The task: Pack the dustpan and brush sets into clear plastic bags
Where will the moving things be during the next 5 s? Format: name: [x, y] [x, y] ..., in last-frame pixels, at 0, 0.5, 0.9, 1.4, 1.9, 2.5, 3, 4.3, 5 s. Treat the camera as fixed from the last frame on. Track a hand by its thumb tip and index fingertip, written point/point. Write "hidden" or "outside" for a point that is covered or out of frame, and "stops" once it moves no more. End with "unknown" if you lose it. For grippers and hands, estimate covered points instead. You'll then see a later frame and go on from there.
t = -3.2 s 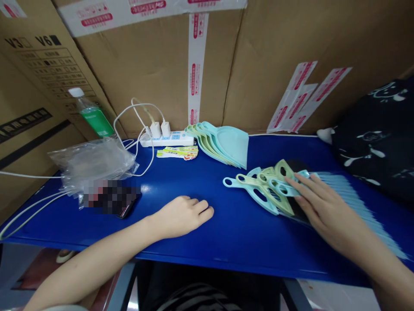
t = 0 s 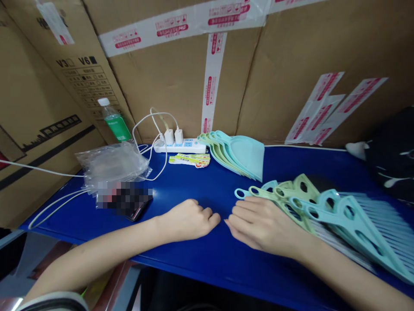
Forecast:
left hand: [207, 216]/[208, 221] [218, 228]/[198, 229] [209, 219]/[196, 223] [209, 225]/[189, 224] [202, 218]/[188, 226] [208, 224]/[189, 224] [208, 223]/[189, 223] [203, 216]/[198, 217] [205, 212]/[198, 214]
right hand: [231, 212]/[241, 230] [231, 207]/[234, 220] [224, 211]/[236, 223] [234, 209]/[239, 221] [227, 209]/[237, 219] [227, 214]/[238, 224] [228, 209]/[238, 220] [229, 213]/[229, 209] [232, 214]/[231, 213]

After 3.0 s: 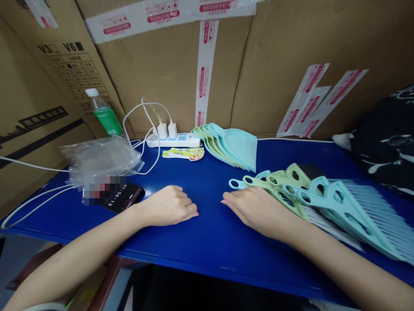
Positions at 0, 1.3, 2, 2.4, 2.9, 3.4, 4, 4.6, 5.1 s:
light blue dustpan: [240, 145] [240, 145] [240, 145] [240, 145] [243, 143] [233, 141] [208, 187] [221, 217] [228, 225]
light blue hand brush: [349, 209] [349, 209] [349, 209] [349, 209] [349, 209] [350, 211] [300, 170] [268, 189] [241, 204]
left hand: [201, 213]/[182, 214] [197, 207]/[192, 209] [198, 203]/[191, 206] [222, 169]/[222, 168] [232, 155]/[230, 160] [227, 157]/[225, 161] [209, 214]/[211, 212] [221, 246]/[216, 248] [223, 251]/[217, 253]
right hand: [223, 200]/[232, 210] [224, 204]/[223, 200] [226, 204]/[225, 204] [222, 203]/[231, 209] [278, 200]/[279, 186] [305, 196]/[307, 189] [268, 183]/[264, 188] [220, 199]/[214, 198] [190, 207]/[185, 201]

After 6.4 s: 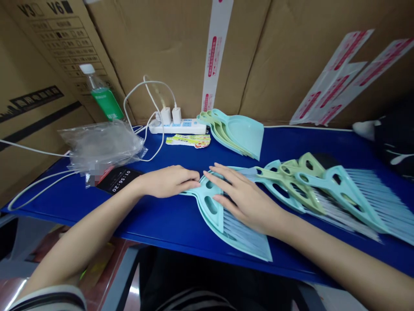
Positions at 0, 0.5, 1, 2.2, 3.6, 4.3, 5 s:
light blue dustpan: [230, 212] [220, 209] [219, 212] [231, 216] [226, 212] stops
light blue hand brush: [226, 212] [214, 205] [214, 207] [226, 212] [222, 208] stops
left hand: [202, 185]/[190, 192] [190, 191]/[177, 194] [189, 193]/[177, 197] [205, 196]/[188, 196] [199, 194]/[186, 196] stops
right hand: [213, 195]/[201, 176] [234, 178]/[223, 176] [253, 165]/[238, 164] [218, 234]/[198, 188] [227, 219]/[232, 232] [225, 222]/[230, 233] [226, 224]/[233, 233]

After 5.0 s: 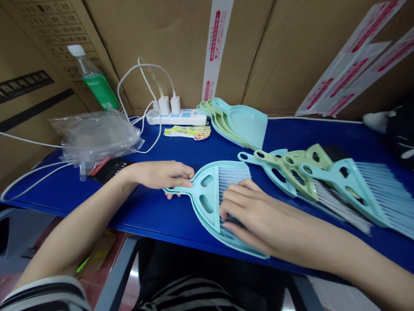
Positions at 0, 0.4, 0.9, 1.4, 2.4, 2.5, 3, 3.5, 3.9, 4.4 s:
light blue hand brush: [219, 200] [219, 199] [219, 199] [218, 198] [220, 192] stops
yellow-green label card: [188, 131] [188, 131] [188, 131] [188, 131] [188, 131] [197, 131] [197, 131] [231, 175] [244, 206] [243, 206]
left hand: [198, 188]/[181, 187] [197, 187]/[180, 187] [197, 187]/[180, 187] [196, 186]/[180, 187] [195, 146]/[193, 142] [198, 141]/[196, 139] [195, 135]/[196, 139] [225, 188]/[222, 189] [240, 230]/[241, 226] [246, 261]/[238, 229]
right hand: [223, 217]/[230, 226] [226, 214]/[228, 225] [236, 217]/[240, 231] [225, 215]/[234, 226] [231, 211]/[227, 225] [231, 211]/[227, 225] [222, 211]/[223, 220] [250, 161]/[251, 174] [239, 172]/[238, 165] [232, 186]/[227, 165]

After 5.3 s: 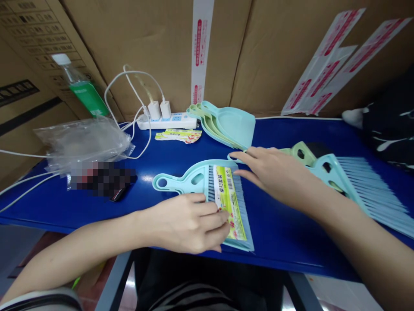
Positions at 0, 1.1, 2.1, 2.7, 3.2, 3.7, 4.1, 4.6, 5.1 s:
clear plastic bag: [87, 143] [87, 143] [87, 143] [87, 143] [87, 143] [79, 146] [72, 148] [75, 151] [70, 150]
left hand: [229, 246]/[227, 227] [227, 249]/[222, 225] [225, 231]/[218, 211] [136, 138]/[136, 143] [131, 143]/[125, 136] unknown
right hand: [234, 166]/[227, 158] [243, 158]/[238, 160] [227, 165]/[219, 158] [225, 157]/[219, 162] [224, 158]/[215, 161] [226, 157]/[213, 158] [230, 158]/[211, 158] [224, 158]/[213, 158] [222, 159]/[213, 160]

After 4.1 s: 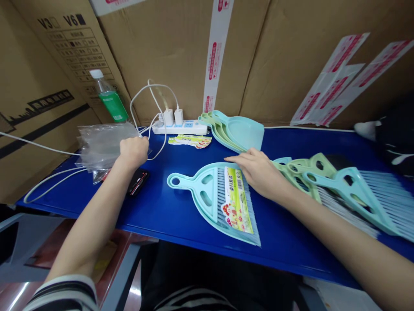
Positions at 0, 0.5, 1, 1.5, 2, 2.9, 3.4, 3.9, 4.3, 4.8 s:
light blue dustpan: [223, 199] [223, 199] [223, 199] [223, 200] [243, 206] [256, 194] [252, 196] [248, 197] [246, 205] [240, 204]
light blue hand brush: [217, 195] [217, 195] [217, 195] [218, 198] [237, 201] [249, 189] [245, 191] [241, 193] [239, 200] [234, 199]
yellow-green label card: [237, 200] [237, 200] [237, 200] [237, 203] [261, 209] [273, 196] [265, 197] [260, 199] [260, 208] [251, 205]
clear plastic bag: [107, 146] [110, 148] [109, 147] [136, 145] [149, 154] [173, 186] [175, 187] [180, 187] [186, 185] [191, 183]
left hand: [142, 152]/[144, 146] [146, 151]/[146, 146] [148, 143]/[147, 139] [175, 165]/[186, 161] [179, 175]/[192, 169] [198, 214]/[206, 225] [182, 190]/[193, 200] [182, 196]/[207, 209] [190, 196]/[202, 210] [197, 191]/[203, 204]
right hand: [240, 163]/[221, 162] [234, 163]/[222, 163] [232, 163]/[223, 164] [235, 163]/[225, 168] [258, 170]/[243, 173] [261, 157]/[253, 164] [264, 164]/[251, 167] [259, 164]/[251, 168] [256, 168]/[246, 172] [251, 169]/[243, 173]

